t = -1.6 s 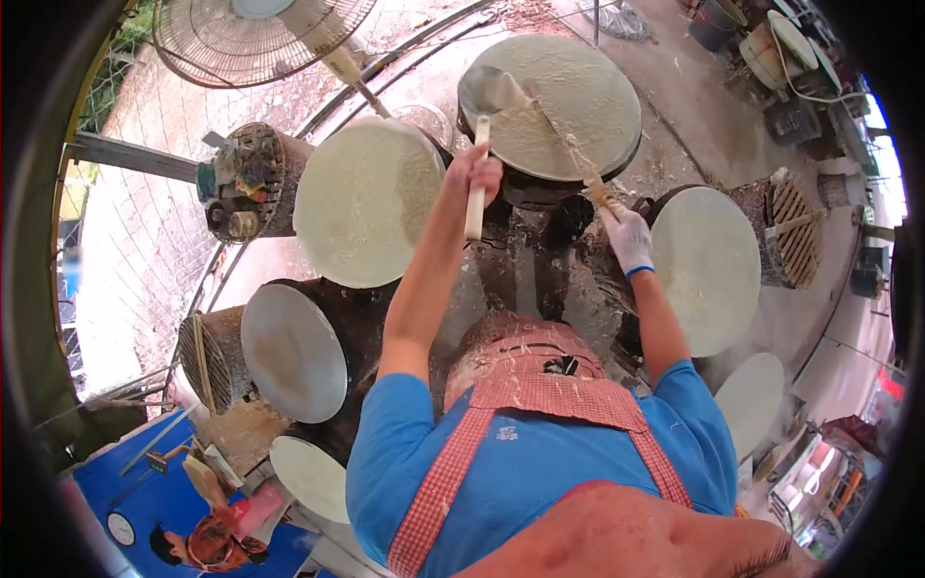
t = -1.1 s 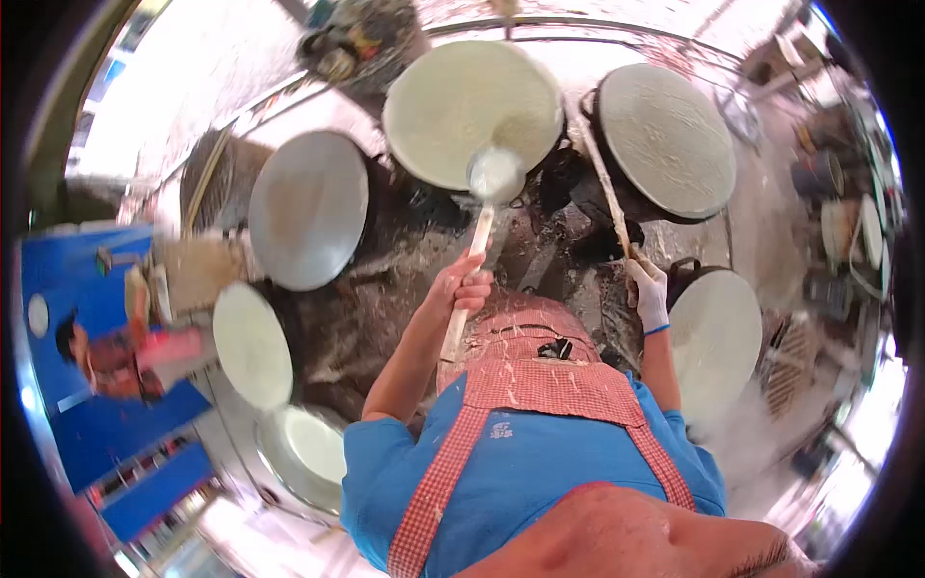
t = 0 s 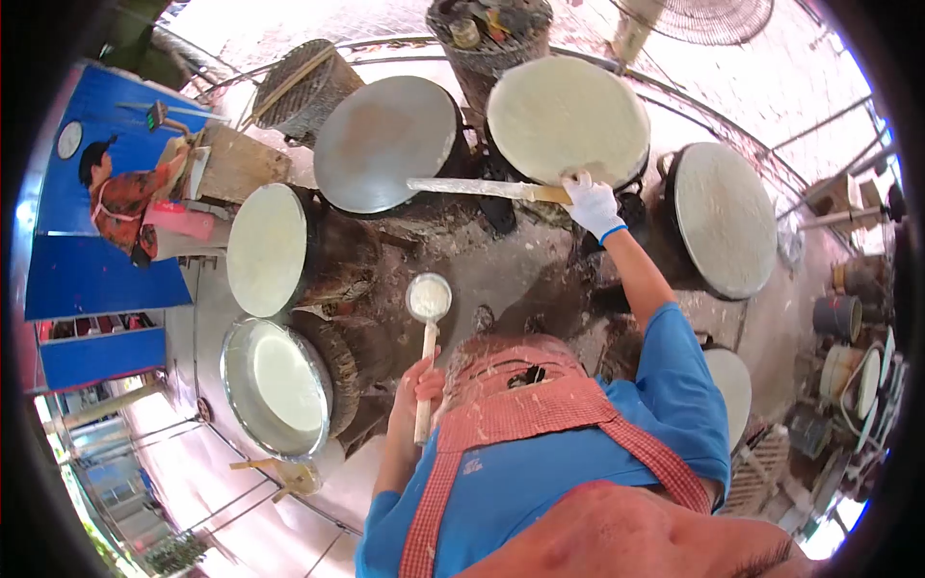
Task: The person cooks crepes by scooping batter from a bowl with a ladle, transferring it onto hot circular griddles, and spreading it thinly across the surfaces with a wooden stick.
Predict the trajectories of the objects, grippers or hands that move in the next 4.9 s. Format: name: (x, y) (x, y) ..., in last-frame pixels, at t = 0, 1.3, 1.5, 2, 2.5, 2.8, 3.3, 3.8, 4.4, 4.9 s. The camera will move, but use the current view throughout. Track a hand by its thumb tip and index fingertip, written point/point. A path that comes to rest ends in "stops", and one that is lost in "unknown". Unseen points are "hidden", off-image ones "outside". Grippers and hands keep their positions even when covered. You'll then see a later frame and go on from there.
metal ladle with white handle: (429, 340) (301, 344) (291, 333) (287, 332) (280, 412) (317, 418) (272, 416) (160, 485) (280, 360) (335, 142)
long flat wooden spreading stick: (491, 188) hidden hidden (303, 45) (245, 326) (273, 377) (279, 382) (163, 406) (346, 322) (432, 117)
large thin round crepe: (567, 123) (291, 57) (255, 72) (296, 89) stops
left hand: (425, 359)/(435, 349) (310, 358)/(308, 344) (300, 347)/(297, 332) (293, 344)/(293, 330) (289, 415)/(288, 409) (318, 413)/(321, 413) (271, 414)/(274, 413) (174, 481)/(174, 481) (280, 363)/(279, 356) (349, 149)/(346, 146)
right hand: (568, 206)/(570, 183) (245, 21)/(249, 18) (243, 22)/(250, 23) (312, 71)/(328, 68) (245, 298)/(245, 289) (273, 360)/(274, 348) (292, 370)/(295, 356) (205, 379)/(201, 371) (400, 328)/(407, 313) (499, 173)/(505, 152)

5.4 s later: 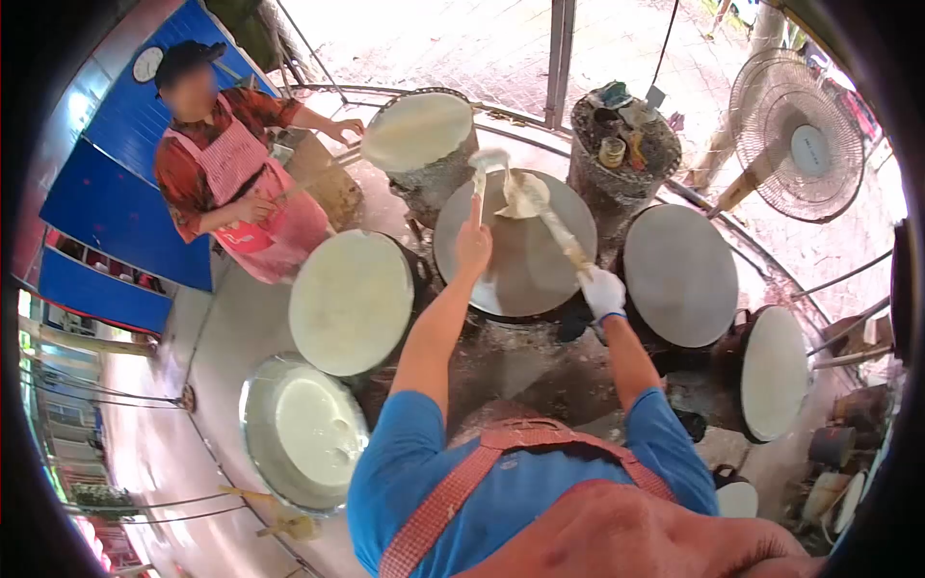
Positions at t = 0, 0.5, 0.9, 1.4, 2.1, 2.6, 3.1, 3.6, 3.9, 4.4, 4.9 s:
metal ladle with white handle: (478, 202) (421, 328) (419, 333) (424, 350) (425, 406) (426, 424) (413, 440) (392, 446) (390, 456) (403, 456) (417, 442)
long flat wooden spreading stick: (556, 231) (565, 232) (522, 231) (530, 235) (516, 242) (529, 259) (554, 281) (481, 328) (547, 316) (511, 320) (567, 310)
left hand: (482, 233)/(475, 199) (425, 356)/(415, 326) (419, 366)/(409, 335) (439, 382)/(416, 355) (448, 434)/(427, 420) (453, 447)/(425, 436) (437, 470)/(411, 451) (404, 472)/(389, 449) (397, 487)/(390, 464) (410, 476)/(404, 490) (419, 465)/(420, 474)
right hand: (583, 274)/(586, 267) (570, 275)/(570, 271) (546, 277)/(545, 268) (581, 259)/(573, 261) (567, 250)/(563, 252) (589, 256)/(580, 254) (626, 273)/(619, 274) (514, 379)/(521, 373) (554, 378)/(559, 370) (531, 355)/(538, 347) (583, 354)/(585, 350)

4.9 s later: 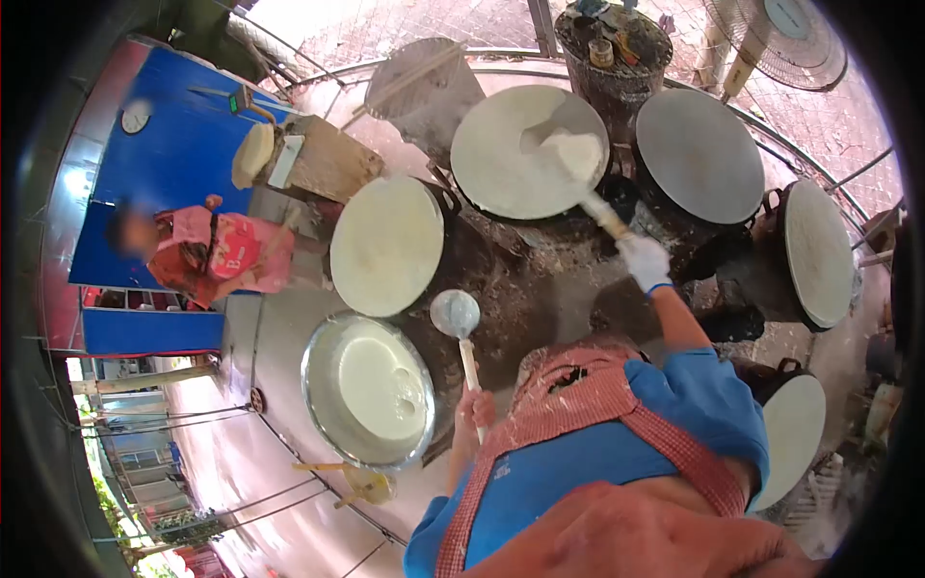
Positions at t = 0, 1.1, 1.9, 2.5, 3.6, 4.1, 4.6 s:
metal ladle with white handle: (467, 358) (467, 354) (473, 241) (501, 267) (415, 429) (319, 458) (304, 462)
long flat wooden spreading stick: (593, 202) (586, 166) (593, 163) (540, 207) (399, 408) (362, 402) (365, 406)
left hand: (473, 383)/(475, 391) (478, 373)/(480, 367) (479, 252)/(478, 247) (512, 280)/(523, 282) (417, 427)/(418, 428) (323, 459)/(323, 455) (303, 468)/(309, 474)
right hand: (619, 244)/(621, 241) (602, 201)/(597, 197) (620, 186)/(625, 182) (609, 237)/(603, 216) (410, 389)/(416, 376) (393, 401)/(392, 385) (416, 405)/(423, 392)

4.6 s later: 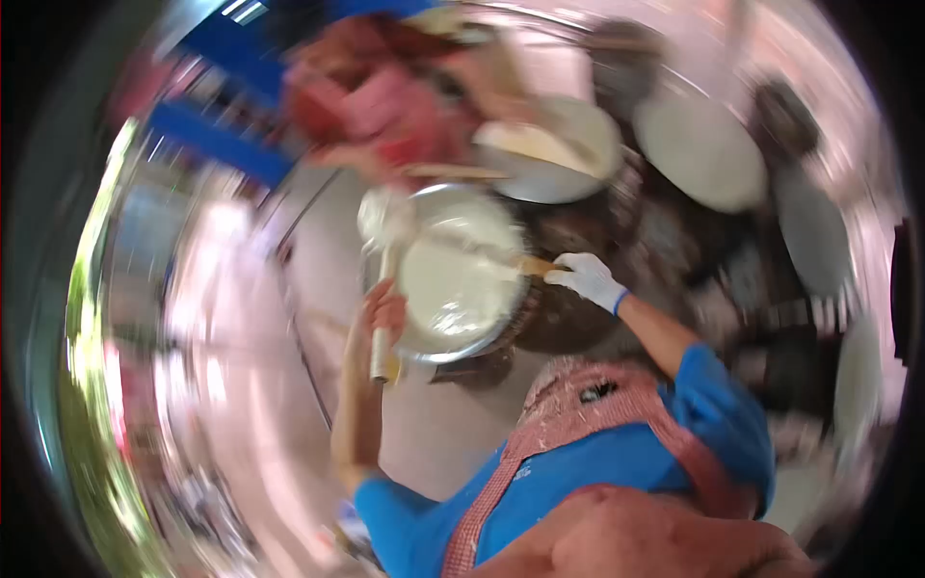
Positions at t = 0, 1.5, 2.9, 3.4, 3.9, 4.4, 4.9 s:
metal ladle with white handle: (387, 272) (840, 184) (747, 225) (725, 254) (718, 258) (704, 270) (688, 266)
long flat wooden spreading stick: (491, 253) (843, 272) (841, 246) (846, 230) (828, 230) (818, 248) (821, 293)
left hand: (380, 279)/(384, 288) (825, 202)/(836, 185) (744, 253)/(740, 224) (726, 282)/(716, 254) (723, 289)/(712, 263) (710, 298)/(698, 275) (692, 296)/(681, 273)
right hand: (552, 276)/(557, 270) (833, 308)/(833, 309) (847, 294)/(843, 290) (852, 277)/(847, 277) (846, 278)/(840, 278) (843, 288)/(837, 286) (852, 356)/(849, 354)

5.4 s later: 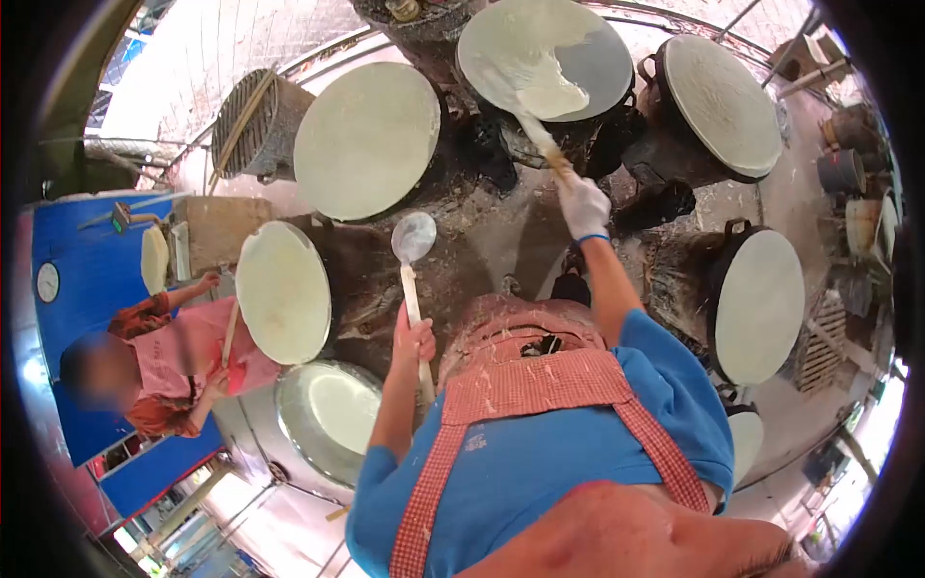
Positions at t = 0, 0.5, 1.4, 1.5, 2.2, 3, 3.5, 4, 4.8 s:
metal ladle with white handle: (410, 293) (408, 298) (456, 251) (457, 245) (446, 246) (476, 119) (528, 105) (563, 170) (599, 157)
long flat wooden spreading stick: (539, 137) (591, 122) (603, 96) (577, 115) (641, 77) (619, 95) (603, 117) (623, 121) (785, 73)
large thin round crepe: (723, 105) (723, 105) (723, 105) (723, 105) (723, 105) (723, 105) (723, 105) (723, 105) (738, 89)
left hand: (429, 323)/(410, 296) (415, 338)/(411, 312) (453, 276)/(452, 295) (456, 274)/(454, 291) (454, 276)/(450, 293) (482, 134)/(473, 144) (532, 114)/(530, 118) (557, 171)/(580, 171) (592, 160)/(601, 164)
right hand: (561, 182)/(566, 174) (606, 173)/(611, 171) (618, 125)/(616, 119) (617, 162)/(615, 151) (646, 116)/(643, 117) (637, 127)/(642, 124) (629, 170)/(633, 163) (654, 202)/(665, 194) (793, 97)/(796, 103)

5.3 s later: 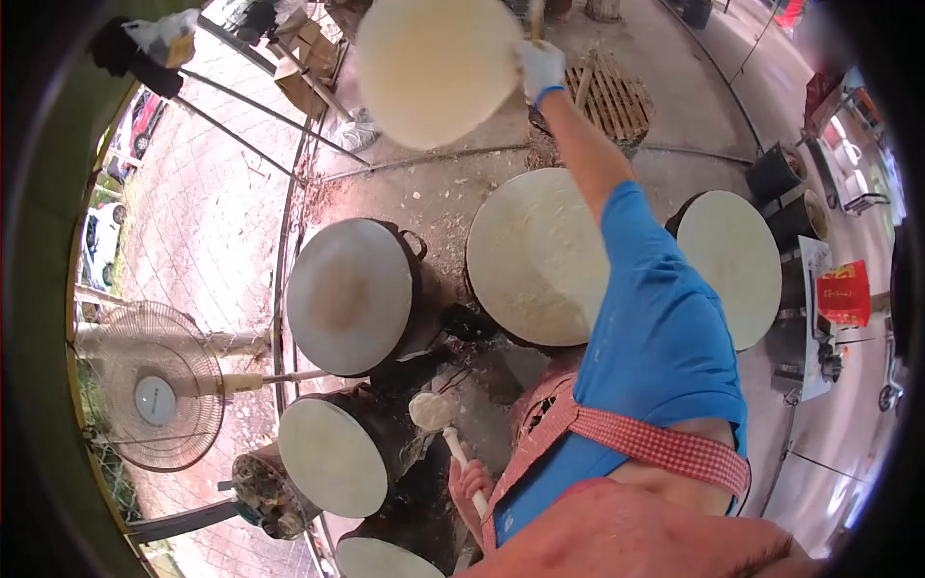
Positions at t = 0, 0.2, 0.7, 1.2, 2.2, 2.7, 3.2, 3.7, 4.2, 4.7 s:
metal ladle with white handle: (455, 448) (473, 432) (482, 453) outside (632, 571) hidden outside outside outside outside
long flat wooden spreading stick: (536, 22) (649, 62) (589, 335) (459, 566) outside hidden outside outside outside outside
large thin round crepe: (438, 65) (561, 54) (582, 99) hidden hidden hidden hidden hidden hidden hidden
left hand: (451, 462)/(461, 451) (467, 448)/(482, 430) (482, 463)/(488, 446) outside (627, 573)/(627, 573) unknown
right hand: (520, 45)/(520, 47) (631, 75)/(629, 76) (592, 122)/(602, 126) (477, 536)/(469, 528) outside outside outside outside/(460, 569) outside outside

